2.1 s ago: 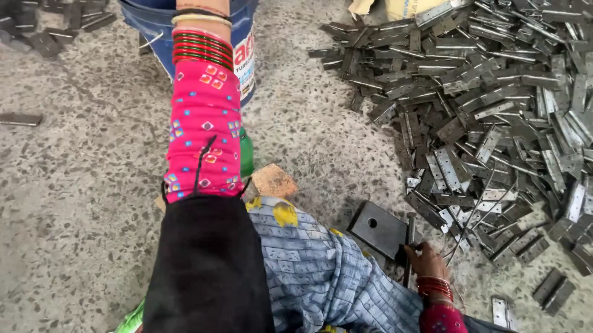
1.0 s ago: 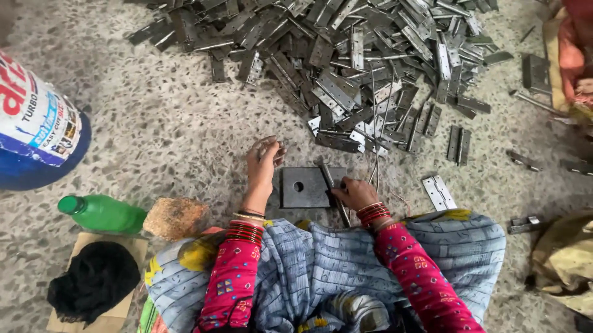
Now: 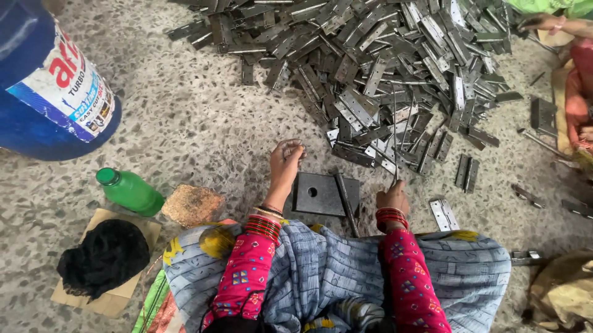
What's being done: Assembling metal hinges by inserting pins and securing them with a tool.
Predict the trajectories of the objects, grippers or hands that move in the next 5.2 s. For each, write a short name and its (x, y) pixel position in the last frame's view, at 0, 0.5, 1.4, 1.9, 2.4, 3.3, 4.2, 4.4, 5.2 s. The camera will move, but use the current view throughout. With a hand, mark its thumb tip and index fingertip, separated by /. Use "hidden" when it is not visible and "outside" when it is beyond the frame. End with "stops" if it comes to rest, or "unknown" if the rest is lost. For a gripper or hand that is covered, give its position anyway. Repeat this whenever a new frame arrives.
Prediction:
long wire hook tool: (397, 157) (390, 152) (411, 136) (374, 139) (389, 172) (347, 140) (373, 77) (364, 92) (378, 128)
right hand: (385, 191)/(400, 184) (376, 191)/(395, 171) (395, 183)/(415, 161) (381, 192)/(393, 164) (400, 233)/(408, 195) (357, 198)/(362, 165) (370, 120)/(380, 93) (362, 137)/(375, 109) (386, 180)/(392, 147)

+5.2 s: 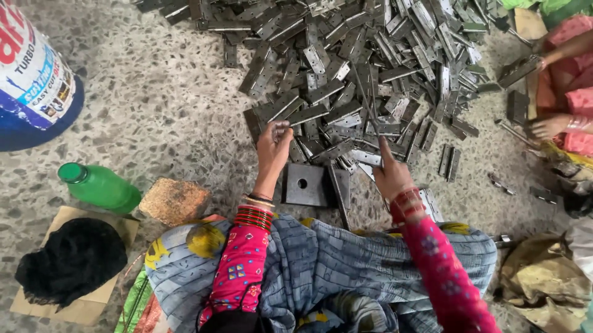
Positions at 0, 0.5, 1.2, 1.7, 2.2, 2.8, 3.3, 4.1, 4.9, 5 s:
long wire hook tool: (372, 116) (354, 129) (385, 185) (379, 140) stops
stack of metal hinges: hidden hidden hidden hidden (308, 146) (306, 158) (313, 160) (290, 166) (264, 162) (265, 159)
left hand: (290, 129)/(287, 124) (292, 128)/(289, 123) (289, 131)/(285, 125) (287, 137)/(284, 132) (303, 154)/(301, 149) (311, 155)/(309, 154) (305, 151)/(307, 150) (299, 155)/(296, 154) (266, 145)/(257, 144) (268, 144)/(259, 143)
right hand: (376, 168)/(383, 134) (359, 180)/(368, 146) (407, 258)/(410, 213) (370, 161)/(376, 140) (345, 158)/(351, 155) (322, 171)/(317, 175) (331, 163)/(325, 159) (336, 157)/(341, 152) (304, 191)/(306, 174) (303, 191)/(306, 174)

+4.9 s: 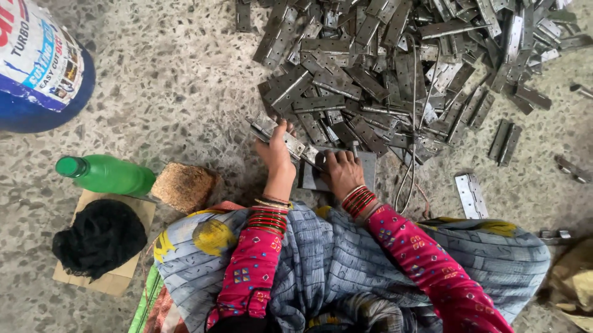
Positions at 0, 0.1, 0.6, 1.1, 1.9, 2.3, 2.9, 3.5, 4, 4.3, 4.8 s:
stack of metal hinges: (281, 140) (282, 137) (298, 141) (297, 143) (293, 136) (286, 133) (309, 140) (306, 133) (289, 134) (289, 133) (287, 128)
left hand: (283, 122)/(275, 119) (286, 121)/(277, 118) (304, 123)/(299, 120) (298, 129)/(295, 126) (293, 124)/(290, 126) (288, 124)/(286, 121) (309, 121)/(301, 118) (303, 115)/(308, 113) (289, 116)/(286, 118) (289, 116)/(288, 114) (285, 114)/(282, 112)
right hand: (323, 173)/(327, 154) (323, 173)/(327, 154) (343, 139)/(352, 138) (328, 123)/(337, 106) (336, 117)/(339, 108) (329, 164)/(329, 153) (338, 99)/(344, 98) (343, 96)/(345, 81) (339, 143)/(343, 126) (333, 162)/(337, 151) (347, 143)/(353, 135)

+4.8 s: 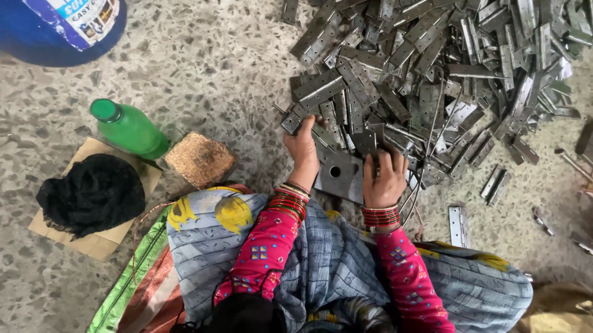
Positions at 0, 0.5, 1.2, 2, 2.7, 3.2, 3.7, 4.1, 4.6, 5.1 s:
stack of metal hinges: (308, 130) (303, 132) (299, 131) (297, 132) (299, 132) (313, 133) (316, 138) (305, 142) (307, 144) (311, 141)
left hand: (309, 117)/(306, 114) (306, 116)/(302, 113) (302, 114)/(297, 110) (300, 114)/(294, 111) (302, 113)/(298, 109) (318, 112)/(309, 109) (320, 118)/(315, 116) (308, 118)/(299, 119) (309, 121)/(302, 119) (314, 119)/(303, 115)
right hand: (367, 157)/(374, 151) (339, 168)/(345, 161) (342, 166)/(344, 155) (344, 163)/(346, 156) (349, 165)/(353, 162) (368, 144)/(372, 142) (344, 120)/(349, 116) (317, 112)/(319, 85) (312, 108)/(321, 97) (328, 93)/(333, 90)

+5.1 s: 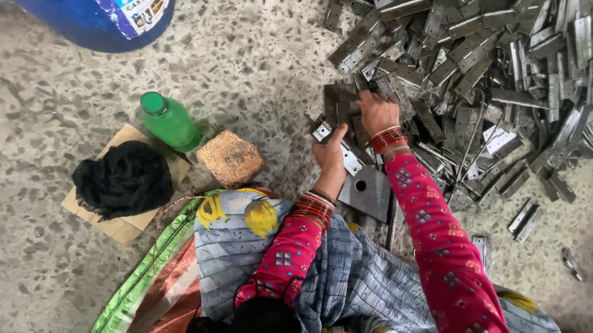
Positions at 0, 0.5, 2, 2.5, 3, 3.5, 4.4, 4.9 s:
large steel bolt used as a hammer: (393, 218) (393, 218) (393, 218) (393, 203) (395, 208) (444, 183) (454, 184) (461, 187)
stack of metal hinges: (337, 147) (340, 139) (357, 148) (380, 158) (396, 174) stops
left hand: (344, 125)/(333, 119) (344, 124)/(336, 117) (365, 139)/(366, 133) (398, 162)/(388, 147) (405, 182)/(401, 162) stops
right hand: (360, 101)/(366, 98) (368, 102)/(372, 102) (383, 155)/(390, 150) (375, 218)/(397, 204) (384, 215)/(392, 215) (429, 204)/(424, 204) (441, 214)/(448, 199) (432, 212)/(439, 198)

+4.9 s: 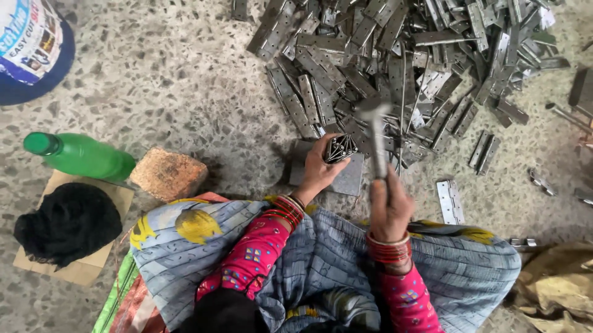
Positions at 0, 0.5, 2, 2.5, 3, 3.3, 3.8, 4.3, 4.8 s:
large steel bolt used as a hammer: (378, 148) (385, 147) (344, 166) (340, 166) (353, 173) (359, 169) (345, 163) (338, 179) (338, 179)
stack of metal hinges: (339, 149) (341, 148) (325, 132) (292, 139) outside outside hidden hidden hidden
left hand: (349, 157)/(341, 138) (349, 157)/(342, 136) (338, 139)/(329, 124) (295, 125)/(288, 120) unknown
right hand: (372, 177)/(378, 161) (381, 175)/(389, 160) (346, 181)/(356, 177) (347, 174)/(358, 171) (356, 178)/(363, 174) (359, 177)/(366, 173) (347, 178)/(356, 169) (345, 166)/(357, 158) (358, 148)/(365, 143)

